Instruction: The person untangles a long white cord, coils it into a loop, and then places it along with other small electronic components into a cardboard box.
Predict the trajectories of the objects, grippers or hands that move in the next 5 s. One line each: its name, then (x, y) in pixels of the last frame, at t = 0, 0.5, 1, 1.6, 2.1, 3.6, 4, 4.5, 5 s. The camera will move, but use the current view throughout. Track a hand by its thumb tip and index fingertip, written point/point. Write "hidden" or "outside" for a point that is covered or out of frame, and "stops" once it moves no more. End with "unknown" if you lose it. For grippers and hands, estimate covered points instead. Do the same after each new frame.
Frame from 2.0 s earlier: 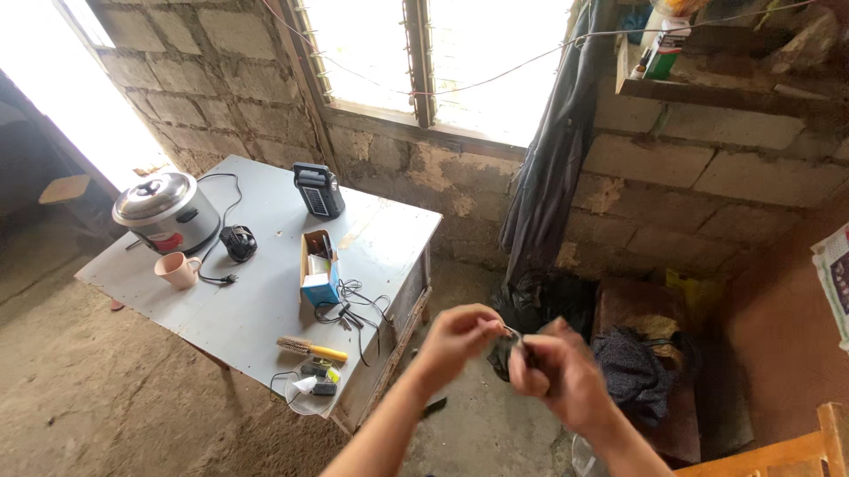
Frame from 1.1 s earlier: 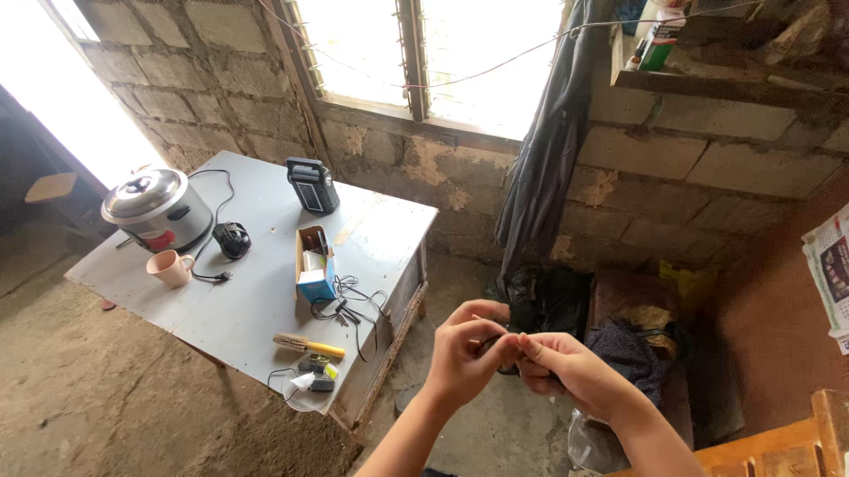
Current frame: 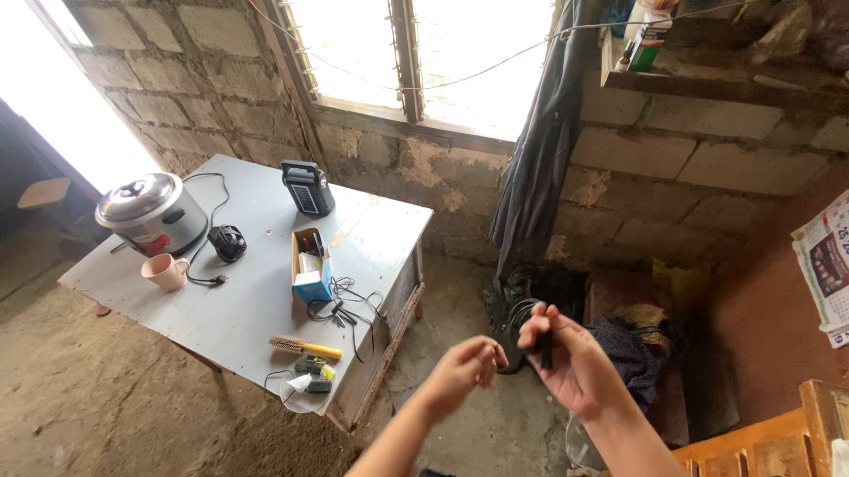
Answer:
coiled black cord: (529, 326) (516, 323) (527, 328) (572, 355) outside hidden hidden hidden hidden
left hand: (494, 346)/(505, 359) (498, 381)/(493, 397) (505, 368)/(509, 389) (560, 394)/(562, 388) outside unknown
right hand: (544, 310)/(527, 322) (506, 335)/(503, 331) (528, 317)/(516, 328) (570, 350)/(560, 358) outside unknown

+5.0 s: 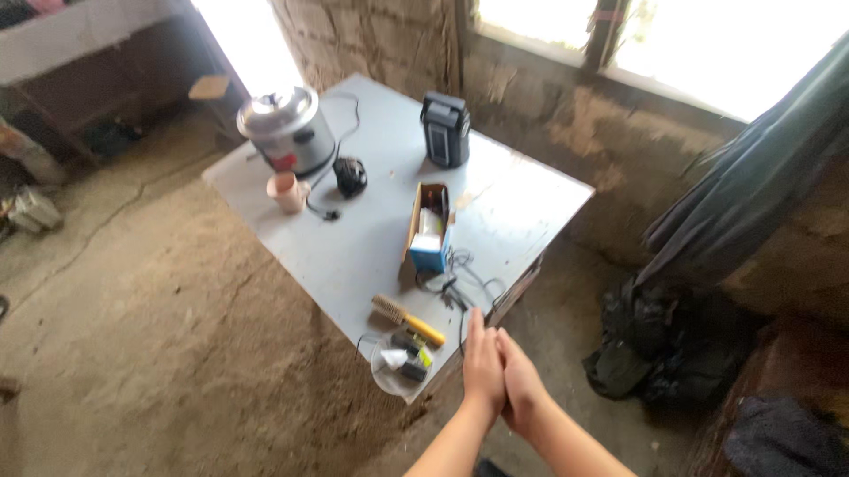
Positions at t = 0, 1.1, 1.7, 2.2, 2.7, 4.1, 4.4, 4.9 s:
black razor: (452, 290) (452, 290) (503, 296) (515, 310) (527, 315) hidden hidden hidden
left hand: (489, 330)/(475, 306) (478, 300)/(472, 296) (458, 282)/(455, 272) (438, 277)/(439, 271) (471, 295)/(467, 297) unknown
right hand: (502, 331)/(472, 334) (526, 328)/(516, 323) (499, 307)/(493, 312) (510, 324)/(503, 329) (521, 330)/(512, 336) unknown

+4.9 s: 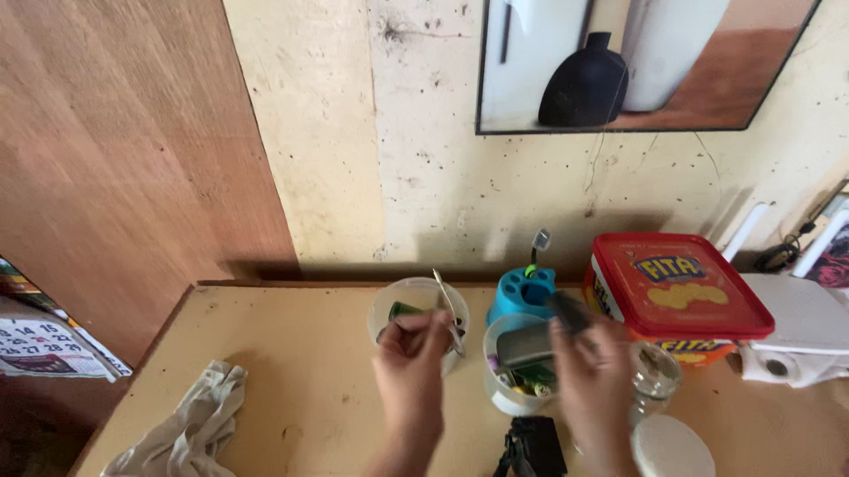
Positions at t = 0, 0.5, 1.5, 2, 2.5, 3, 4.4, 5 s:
black razor: (570, 315) (485, 277) (499, 359) (490, 357) (490, 351) hidden hidden hidden
small metal nail clipper: (451, 331) (401, 311) hidden hidden hidden hidden hidden hidden
left hand: (437, 320)/(433, 323) (401, 300)/(395, 292) (454, 364)/(460, 340) (384, 411)/(388, 386) (333, 445)/(336, 449) outside unknown
right hand: (551, 331)/(555, 323) (480, 293)/(485, 267) (506, 373)/(506, 349) (489, 366)/(493, 344) (510, 332)/(516, 322) outside outside outside

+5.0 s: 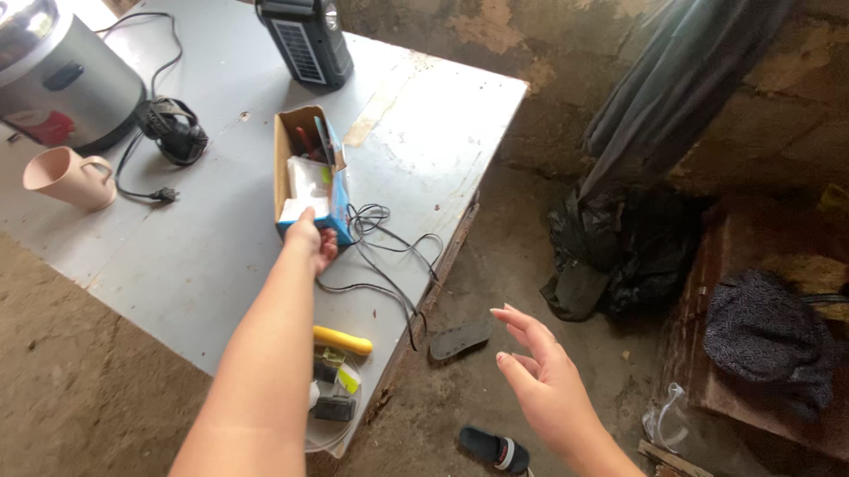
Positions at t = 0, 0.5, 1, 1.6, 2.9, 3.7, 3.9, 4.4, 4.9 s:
blue cardboard radio box: (312, 176) (284, 184) (798, 373) hidden hidden hidden hidden hidden hidden
left hand: (307, 206)/(326, 228) (270, 241)/(275, 248) (543, 476)/(558, 462) unknown
right hand: (503, 356)/(495, 311) (551, 380)/(545, 328) unknown

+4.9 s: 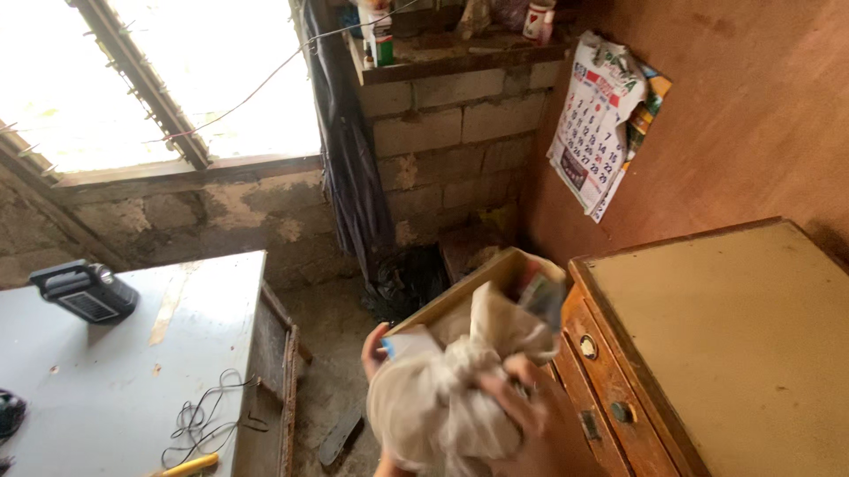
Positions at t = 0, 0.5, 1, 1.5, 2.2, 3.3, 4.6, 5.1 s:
blue cardboard radio box: (478, 315) (454, 334) (682, 340) (674, 397) (690, 372) (757, 369) (737, 366) (743, 368)
white cloth: (451, 391) (512, 392) outside (700, 308) outside outside outside outside
left hand: (461, 373)/(385, 322) (437, 379)/(369, 326) (646, 382)/(570, 287) (690, 431)/(614, 325) (593, 331)/(594, 317) (707, 408)/(674, 312) (713, 400)/(714, 334) (715, 405)/(717, 332)
right hand: (512, 371)/(532, 324) (561, 317)/(592, 284) outside (745, 357)/(774, 301) outside outside (842, 367)/outside outside

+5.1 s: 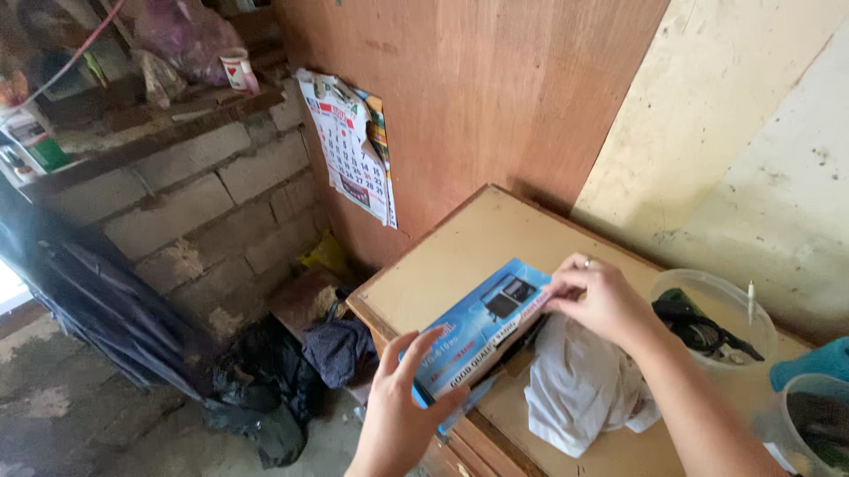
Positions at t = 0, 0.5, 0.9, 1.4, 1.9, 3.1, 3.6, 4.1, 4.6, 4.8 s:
blue cardboard radio box: (478, 338) (477, 342) (479, 348) (319, 436) outside outside outside outside outside outside
white cloth: (584, 382) (584, 382) (584, 382) (467, 280) (150, 474) (193, 422) (163, 471) outside outside (207, 475)
left hand: (461, 392)/(439, 325) (466, 387)/(391, 333) (475, 421)/(408, 344) outside outside outside outside outside outside outside
right hand: (548, 308)/(546, 293) (545, 299)/(569, 280) (555, 376)/(597, 307) (459, 309)/(477, 273) (170, 466)/(179, 436) (184, 451)/(193, 422) outside/(184, 455) outside outside outside/(219, 456)

